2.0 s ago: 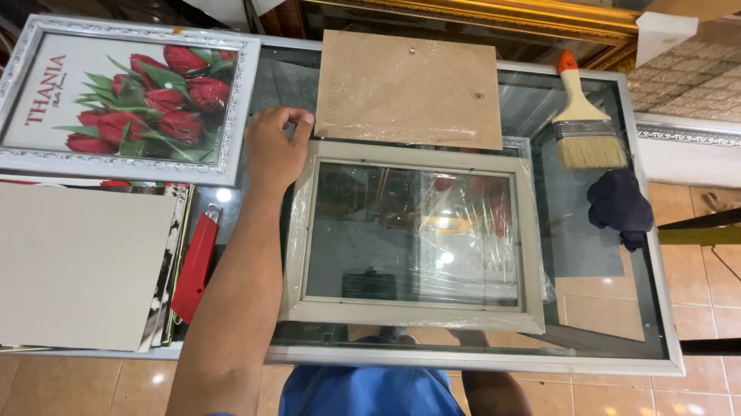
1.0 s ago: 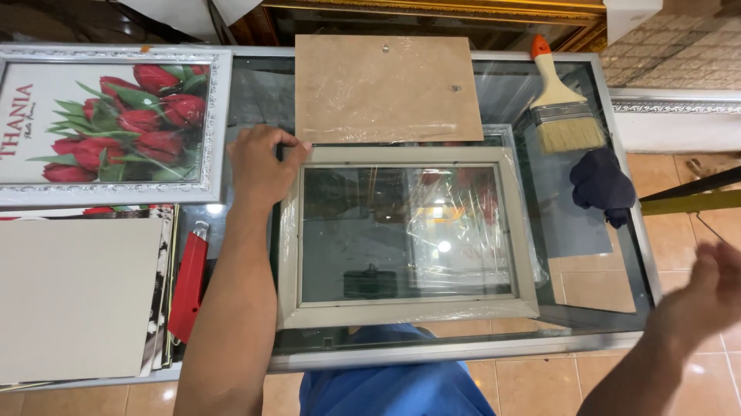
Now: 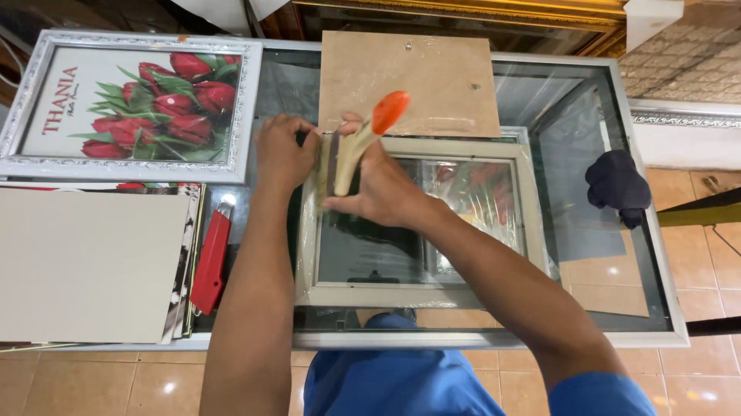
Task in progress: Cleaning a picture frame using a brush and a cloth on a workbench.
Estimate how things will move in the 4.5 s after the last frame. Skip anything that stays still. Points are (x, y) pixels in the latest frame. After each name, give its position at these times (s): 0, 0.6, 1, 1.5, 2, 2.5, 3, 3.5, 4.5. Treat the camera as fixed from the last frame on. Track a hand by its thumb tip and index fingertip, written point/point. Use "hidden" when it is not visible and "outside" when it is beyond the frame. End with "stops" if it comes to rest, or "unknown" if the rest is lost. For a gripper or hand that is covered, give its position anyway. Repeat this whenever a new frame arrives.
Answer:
wide paintbrush with orange-tipped handle: (351, 150) (466, 173) (346, 208) (508, 152) (503, 184) (394, 190) (562, 185) (431, 184) (555, 172)
right hand: (332, 202)/(354, 128) (423, 219)/(454, 159) (328, 217)/(335, 201) (523, 156)/(526, 151) (539, 178)/(531, 171) (431, 198)/(428, 180) (626, 169)/(614, 163) (482, 183)/(473, 173) (610, 154)/(603, 152)

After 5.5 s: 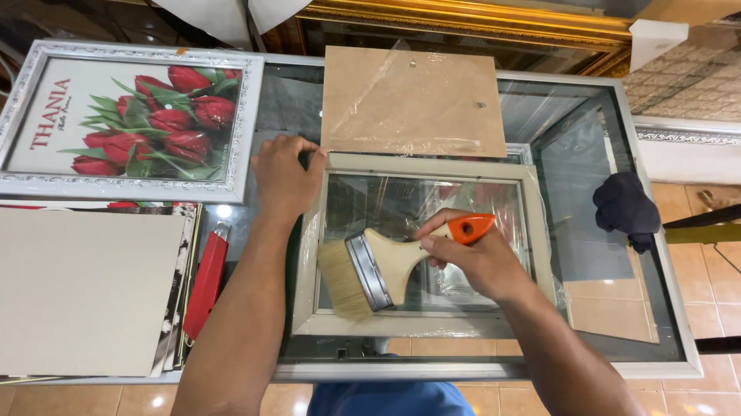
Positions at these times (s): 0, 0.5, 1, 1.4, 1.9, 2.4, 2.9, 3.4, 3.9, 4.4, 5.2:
wide paintbrush with orange-tipped handle: (397, 261) (523, 221) (571, 208) (409, 217) (580, 204) (442, 205) (425, 206) (583, 210) (510, 207) (389, 216) (432, 233)
right hand: (430, 242)/(427, 235) (570, 195)/(563, 190) (622, 190)/(620, 186) (454, 212)/(453, 189) (654, 191)/(644, 181) (505, 201)/(495, 185) (481, 204)/(475, 187) (655, 189)/(652, 185) (579, 192)/(571, 183) (443, 215)/(440, 197) (493, 219)/(483, 209)

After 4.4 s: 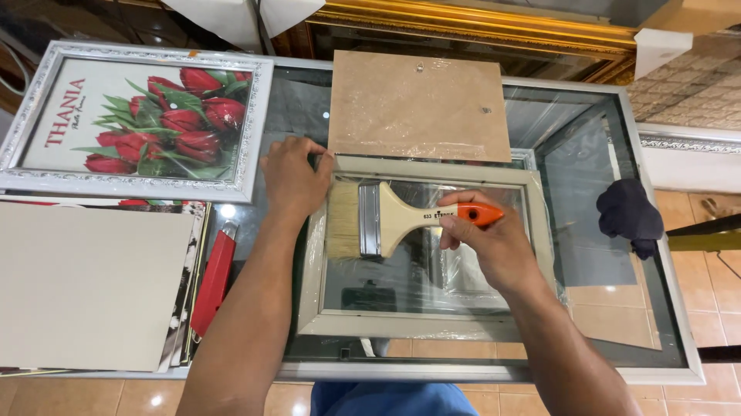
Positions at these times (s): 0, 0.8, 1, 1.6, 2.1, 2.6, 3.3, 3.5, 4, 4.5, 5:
wide paintbrush with orange-tipped handle: (397, 218) (439, 236) (605, 237) (536, 243) (395, 254) (579, 219) (596, 218) (503, 208) (579, 221) (397, 233) (528, 229)
right hand: (451, 218)/(447, 200) (499, 223)/(490, 213) (683, 207)/(672, 210) (602, 212)/(597, 208) (449, 227)/(443, 227) (650, 188)/(648, 188) (681, 211)/(668, 203) (577, 198)/(563, 197) (663, 213)/(648, 206) (457, 228)/(445, 219) (603, 208)/(588, 206)

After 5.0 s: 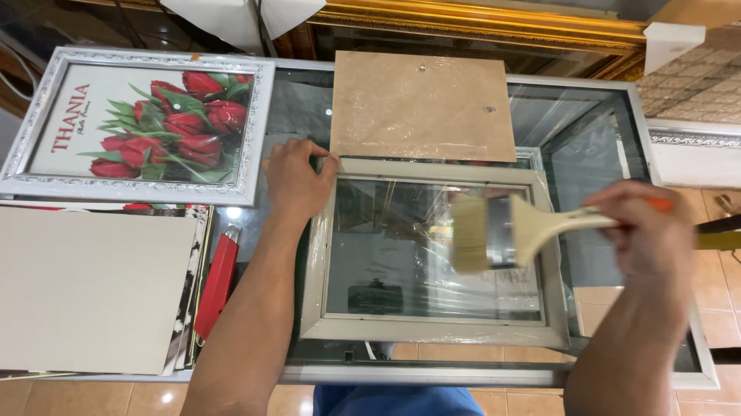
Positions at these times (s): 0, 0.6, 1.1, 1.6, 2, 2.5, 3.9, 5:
wide paintbrush with orange-tipped handle: (533, 228) (609, 237) (500, 246) (416, 261) (611, 244) (418, 230) (434, 225) (507, 228)
right hand: (610, 206)/(595, 205) (694, 213)/(668, 216) (575, 221)/(557, 222) (480, 241)/(467, 243) (699, 220)/(677, 222) (551, 194)/(534, 195) (500, 219)/(489, 217) (586, 214)/(573, 210)

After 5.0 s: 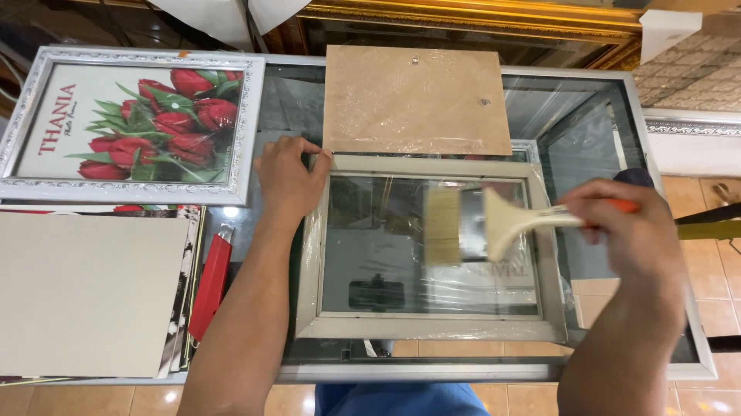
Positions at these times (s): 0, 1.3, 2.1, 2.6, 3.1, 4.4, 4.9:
wide paintbrush with orange-tipped handle: (504, 222) (405, 218) (410, 239) (581, 223) (470, 238) (411, 248) (588, 218)
right hand: (583, 206)/(570, 202) (468, 216)/(460, 209) (475, 225)/(464, 224) (672, 205)/(652, 206) (540, 215)/(527, 214) (475, 229)/(464, 228) (676, 202)/(658, 205)

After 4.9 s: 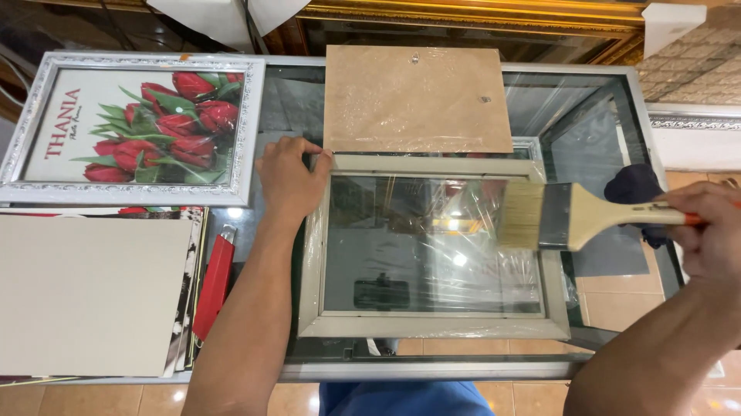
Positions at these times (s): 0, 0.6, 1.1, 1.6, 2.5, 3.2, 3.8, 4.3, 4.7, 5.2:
wide paintbrush with orange-tipped handle: (592, 215) (542, 210) (395, 237) (572, 216) (545, 233) (593, 211) (423, 211) (405, 220) (416, 257) (441, 269)
right hand: (681, 198)/(662, 201) (621, 198)/(604, 196) (457, 225)/(448, 221) (660, 200)/(643, 198) (626, 211)/(607, 211) (683, 198)/(669, 197) (477, 213)/(462, 212) (460, 211)/(446, 211) (472, 224)/(461, 230) (491, 218)/(479, 224)

